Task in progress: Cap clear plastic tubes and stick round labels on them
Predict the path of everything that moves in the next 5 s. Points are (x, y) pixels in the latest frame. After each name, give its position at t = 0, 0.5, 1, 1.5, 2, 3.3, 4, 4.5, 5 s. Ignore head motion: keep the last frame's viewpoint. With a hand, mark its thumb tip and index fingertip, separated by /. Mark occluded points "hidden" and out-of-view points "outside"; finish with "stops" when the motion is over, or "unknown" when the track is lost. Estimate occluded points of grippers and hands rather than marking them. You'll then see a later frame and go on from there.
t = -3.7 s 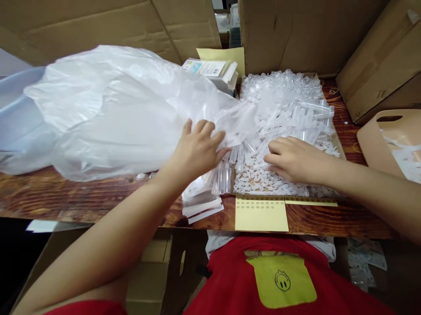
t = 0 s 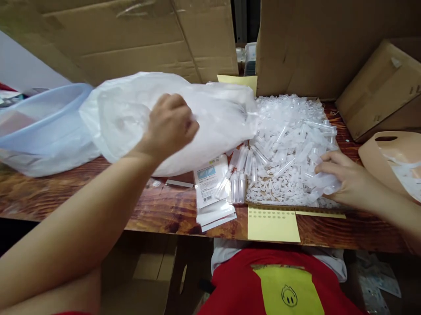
large translucent plastic bag: (168, 121) (166, 111) (178, 116) stops
handful of clear plastic tubes: (324, 184) (310, 182) (308, 180) hidden hidden hidden hidden hidden hidden
clear plastic tube: hidden hidden hidden hidden (296, 183) (304, 181) (284, 165) (281, 174) (281, 177)
left hand: (197, 117)/(185, 125) (194, 88)/(188, 85) (220, 145)/(214, 122) (273, 185)/(277, 188) (291, 183)/(288, 179) (301, 171)/(303, 174) (278, 166)/(279, 157) (289, 175)/(282, 173) (290, 176)/(283, 174)
right hand: (317, 185)/(313, 176) (316, 183)/(309, 168) (319, 185)/(301, 162) (318, 179)/(310, 173) (319, 173)/(309, 162) (305, 191)/(311, 184) (295, 124)/(290, 125) (292, 127)/(286, 121) unknown

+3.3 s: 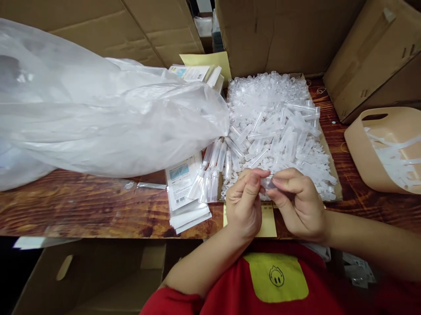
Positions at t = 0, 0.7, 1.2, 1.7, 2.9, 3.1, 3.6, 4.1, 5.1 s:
clear plastic tube: (266, 182) (252, 162) (249, 171) (249, 175) (262, 184) (267, 184) (270, 188) (261, 194) hidden
small clear cap: hidden hidden hidden hidden (284, 175) (288, 176) (290, 184) (268, 192) hidden
left hand: (259, 172)/(269, 172) (242, 164)/(248, 152) (256, 172)/(251, 170) (258, 174)/(253, 171) (266, 190)/(259, 186) (268, 190)/(259, 187) (270, 194)/(260, 191) (255, 202)/(254, 200) (251, 169)/(250, 168)
right hand: (270, 192)/(271, 187) (274, 109)/(270, 110) (272, 113)/(266, 106) unknown

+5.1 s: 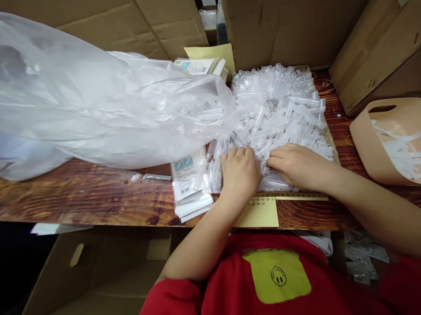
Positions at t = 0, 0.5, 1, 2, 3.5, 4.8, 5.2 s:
clear plastic tube: hidden hidden (260, 170) (276, 159) (292, 167) (253, 144) (257, 148)
left hand: (254, 161)/(252, 160) (255, 160)/(246, 157) (251, 173)/(256, 175) (271, 182)/(281, 175) (277, 171)/(293, 164) (256, 149)/(254, 148) (261, 151)/(260, 150)
right hand: (275, 167)/(273, 171) (265, 169)/(264, 172) (290, 143)/(291, 144) (312, 146)/(305, 147) (307, 164)/(306, 171) (301, 180)/(286, 190) (288, 161)/(281, 165)

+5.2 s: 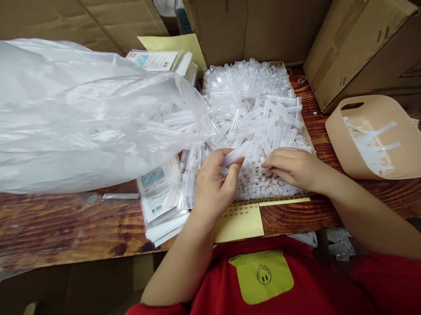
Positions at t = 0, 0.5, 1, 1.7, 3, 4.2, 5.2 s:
clear plastic tube: (234, 157) (242, 163) (256, 169) (256, 166) (258, 169) (245, 165) (239, 163)
left hand: (238, 160)/(237, 158) (252, 166)/(253, 165) (260, 175)/(263, 173) (254, 171)/(259, 164) (256, 174)/(260, 166) (250, 169)/(252, 159) (243, 168)/(244, 157)
right hand: (268, 167)/(262, 171) (277, 145)/(284, 141) (268, 171)/(258, 165) (287, 151)/(275, 151) (267, 169)/(274, 167) (249, 89)/(241, 80) (268, 157)/(258, 146)

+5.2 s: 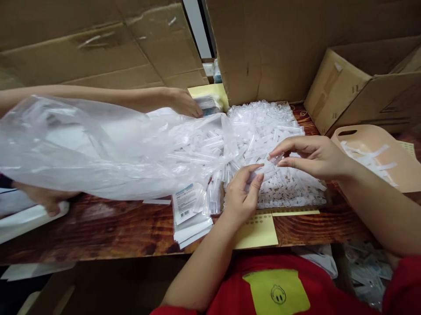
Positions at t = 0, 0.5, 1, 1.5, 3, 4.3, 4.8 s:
clear plastic tube: (259, 171) (263, 174) (269, 177) (268, 180) hidden hidden hidden
small clear cap: (274, 159) (277, 166) (283, 173) hidden hidden hidden hidden
clear plastic tube: hidden hidden hidden hidden (249, 168) (266, 168) (267, 173)
left hand: (261, 175)/(261, 168) (264, 179)/(260, 172) (269, 181)/(265, 175) (269, 182)/(266, 177) (259, 165)/(251, 173) (269, 170)/(253, 173) (270, 176)/(258, 179)
right hand: (280, 165)/(273, 158) (279, 171)/(272, 166) (278, 178)/(278, 171) (276, 182)/(278, 174) (267, 117)/(269, 115) (285, 167)/(281, 162) (280, 174)/(284, 174)

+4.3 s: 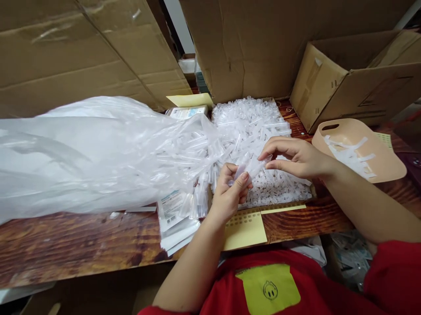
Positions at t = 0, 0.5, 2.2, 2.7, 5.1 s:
clear plastic tube: (249, 170) (251, 174) (233, 170) (229, 166) (230, 183)
left hand: (251, 172)/(238, 174) (253, 177)/(243, 180) (241, 168)/(235, 162) (213, 157)/(221, 160) (207, 163)/(207, 175)
right hand: (267, 167)/(263, 163) (263, 174)/(268, 174) (254, 118)/(260, 118) (242, 117)/(240, 115) (239, 188)/(242, 184)

